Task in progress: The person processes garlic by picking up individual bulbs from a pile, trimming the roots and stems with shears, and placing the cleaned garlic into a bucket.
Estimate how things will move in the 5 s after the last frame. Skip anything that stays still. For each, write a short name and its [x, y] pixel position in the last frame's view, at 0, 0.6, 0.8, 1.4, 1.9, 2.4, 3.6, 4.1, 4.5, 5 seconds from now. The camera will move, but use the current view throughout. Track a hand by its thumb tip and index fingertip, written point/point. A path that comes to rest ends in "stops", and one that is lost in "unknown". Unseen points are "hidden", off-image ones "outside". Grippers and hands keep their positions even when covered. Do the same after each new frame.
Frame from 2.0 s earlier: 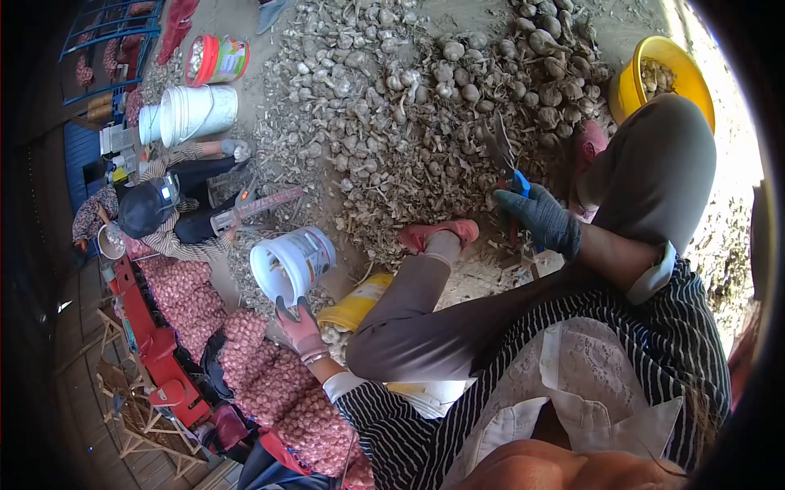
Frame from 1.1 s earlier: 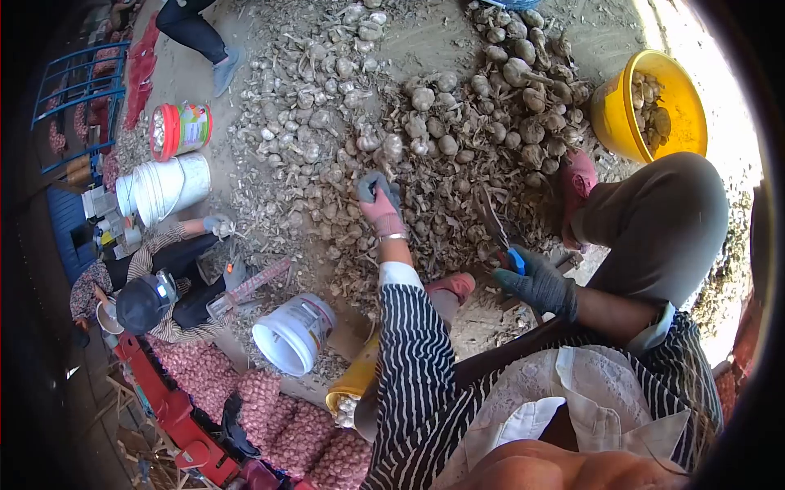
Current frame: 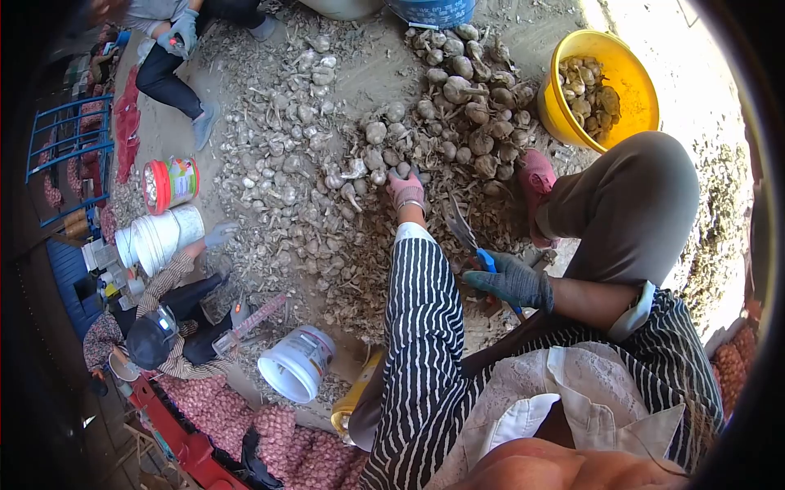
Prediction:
blue-handled shears: [475, 247] [445, 284] [443, 306] [451, 303] [449, 318] [459, 309] [468, 270] [465, 254] [458, 263] [456, 262]
garlic bulb: [402, 170] [404, 284] [408, 315] [417, 303] [409, 317] [429, 319] [349, 416] hidden hidden hidden
garlic bulb: hidden hidden hidden hidden hidden hidden hidden [381, 145] [373, 126] [359, 153]
left hand: [411, 169]/[393, 170] [414, 288]/[388, 277] [402, 318]/[406, 302] [430, 307]/[404, 296] [427, 311]/[395, 308] [456, 317]/[427, 310] [357, 430]/[355, 427] [331, 305]/[321, 294] [381, 137]/[358, 129] [344, 167]/[362, 155]
right hand: [467, 276]/[468, 269] [465, 297]/[471, 273] [466, 322]/[467, 297] [470, 324]/[470, 297] [470, 320]/[461, 296] [482, 311]/[476, 289] [459, 292]/[472, 301] [450, 280]/[456, 293] [447, 287]/[449, 291] [449, 292]/[460, 279]

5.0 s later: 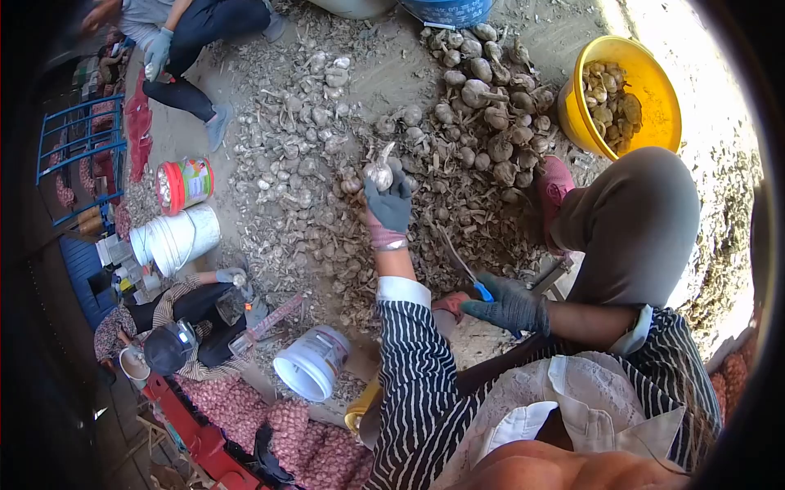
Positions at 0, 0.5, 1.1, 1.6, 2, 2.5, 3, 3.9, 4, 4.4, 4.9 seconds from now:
blue-handled shears: [472, 278] [461, 312] [471, 337] [465, 332] [492, 290] [479, 292] [493, 279] [493, 281] [491, 270] [439, 354] [368, 240]
yellow bucket full of garlic: [362, 407] [362, 407] [362, 407] [362, 407] [362, 407] [362, 407] [362, 407] [388, 415] [387, 419] [394, 425] [394, 425]
large empty white bucket: [441, 479] [441, 479] [441, 479] [441, 479] [441, 479] [441, 479] [441, 479] [441, 479] [441, 479] [441, 479] [460, 480]
garlic bulb: [379, 174] [437, 370] [425, 421] outside [349, 455] hidden hidden hidden hidden hidden hidden
left hand: [362, 178]/[380, 164] [432, 319]/[429, 297] [429, 371]/[434, 354] [380, 434]/[373, 417] [349, 427]/[338, 431] [356, 417]/[346, 418] [382, 448]/[361, 452] [419, 404]/[407, 407] [419, 414]/[412, 413] [454, 441]/[455, 428] [477, 456]/[471, 445]
right hand: [465, 309]/[475, 294] [474, 338]/[478, 312] [483, 351]/[481, 349] [462, 338]/[467, 347] [484, 304]/[490, 306] [474, 311]/[486, 311] [483, 295]/[494, 302] [486, 289]/[486, 296] [486, 281]/[488, 287] [437, 355]/[431, 356] [349, 258]/[350, 256]

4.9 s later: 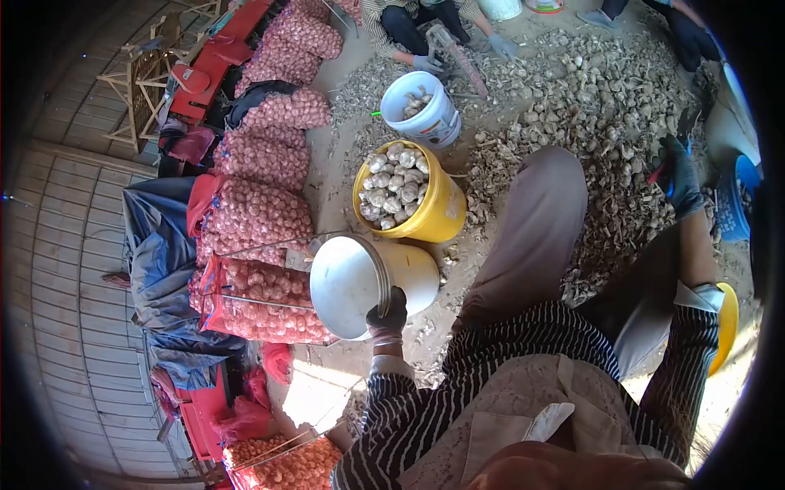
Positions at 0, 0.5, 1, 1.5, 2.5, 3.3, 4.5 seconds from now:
blue-handled shears: [681, 141] [683, 146] [706, 181] [702, 173] [696, 177] [680, 161] [671, 149]
yellow bucket full of garlic: [407, 192] [407, 192] [407, 192] [407, 192] [405, 194] [409, 348] [400, 349]
large empty white bucket: [369, 285] [302, 320] [469, 119] [520, 116] stops
left hand: [376, 301]/[386, 290] [338, 384]/[348, 351] [464, 199]/[487, 183] [490, 182]/[501, 184] [407, 216]/[419, 212] [387, 382]/[398, 383] [377, 303]/[369, 303]
right hand: [670, 129]/[662, 129] [666, 142]/[658, 142] [706, 164]/[698, 165] [697, 159]/[692, 157] [694, 154]/[691, 163] [678, 144]/[676, 153] [665, 132]/[664, 144]

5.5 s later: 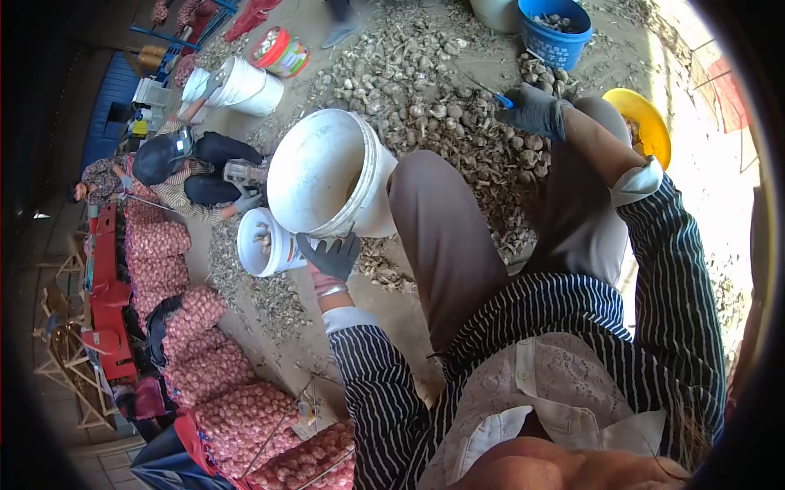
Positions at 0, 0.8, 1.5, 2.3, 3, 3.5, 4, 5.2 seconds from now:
blue-handled shears: [497, 97] [566, 125] [672, 147] [682, 161] [598, 103] [549, 90] [506, 82] [514, 139]
large empty white bucket: [332, 175] [345, 331] [316, 320] [306, 328] stops
yellow bucket partly filled with garlic: [638, 126] [638, 126] [626, 138] [664, 121] stops
left hand: [303, 237]/[326, 239] [356, 377]/[358, 361] [373, 331]/[353, 327] [295, 264]/[301, 241] [538, 228]/[537, 201] [582, 177]/[589, 177] [531, 157]/[533, 155] [489, 238]/[475, 225]
right hand: [498, 114]/[508, 108] [583, 143]/[589, 138] [663, 152]/[666, 157] [681, 149]/[674, 151] [595, 110]/[597, 115] [579, 103]/[586, 103] [507, 91]/[513, 90] [500, 148]/[504, 151]

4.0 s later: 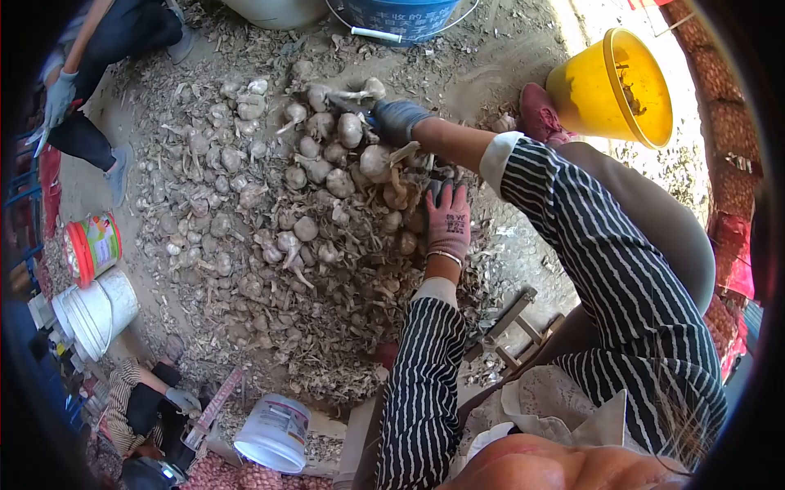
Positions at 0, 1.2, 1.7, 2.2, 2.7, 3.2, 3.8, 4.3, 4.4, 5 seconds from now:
blue-handled shears: [365, 115] [419, 185] [424, 234] [345, 290] [401, 423] [420, 400] [459, 385] [471, 396] [465, 395] [465, 371]
garlic bulb: hidden hidden hidden [434, 362] [376, 406] [400, 412] [427, 402] [416, 410] [418, 400] [427, 379]
left hand: [464, 212]/[461, 202] [473, 341]/[446, 329] [483, 351]/[453, 335] [446, 363]/[419, 349] [355, 415]/[367, 396] [382, 421]/[398, 396] [400, 409]/[427, 390] [438, 402]/[388, 413] [440, 392]/[389, 406] [450, 375]/[408, 372]
right hand: [378, 132]/[382, 119] [409, 211]/[414, 207] [439, 253]/[442, 234] [361, 304]/[356, 280] [423, 433]/[413, 418] [438, 406]/[419, 385] [478, 393]/[460, 373] [491, 395]/[475, 376] [485, 393]/[466, 374] [483, 368]/[471, 350]

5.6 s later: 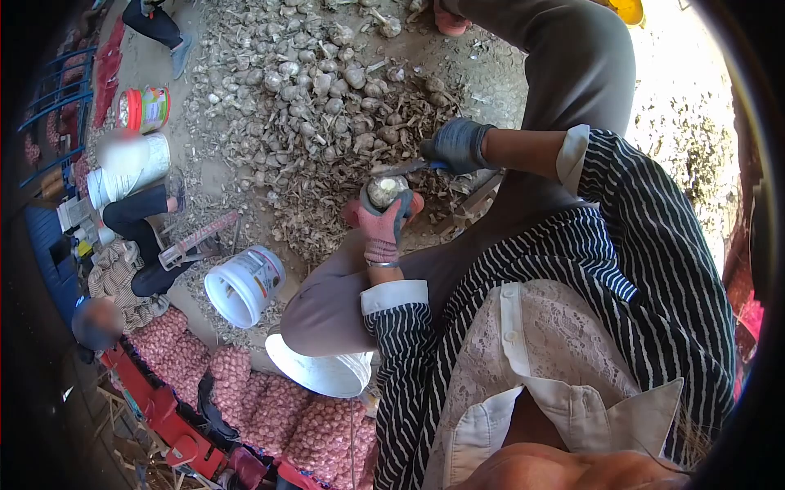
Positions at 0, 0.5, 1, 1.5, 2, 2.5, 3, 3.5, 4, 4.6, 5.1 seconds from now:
blue-handled shears: [415, 167] [428, 132] [422, 129] [415, 126] [408, 124] [391, 106] [382, 104] [389, 169] [383, 161] [403, 172] [415, 177]
garlic bulb: hidden hidden hidden hidden hidden [322, 85] [334, 102] [351, 176] [333, 166] [361, 187] [374, 190]
left hand: [396, 199]/[377, 181] [410, 204]/[392, 187] [418, 193]/[403, 176] [431, 198]/[419, 180] [230, 295]/[210, 286] [334, 75]/[309, 80] [338, 95]/[331, 94] [379, 176]/[338, 168] [332, 180]/[332, 162] [384, 193]/[351, 172] [386, 193]/[370, 181]
right hand: [446, 164]/[438, 154] [443, 143]/[448, 137] [459, 166]/[465, 158] [479, 169]/[484, 162] [419, 150]/[422, 143] [391, 125]/[403, 112] [401, 121]/[400, 83] [418, 182]/[415, 165] [408, 175]/[393, 136] [424, 172]/[409, 146] [445, 177]/[431, 162]

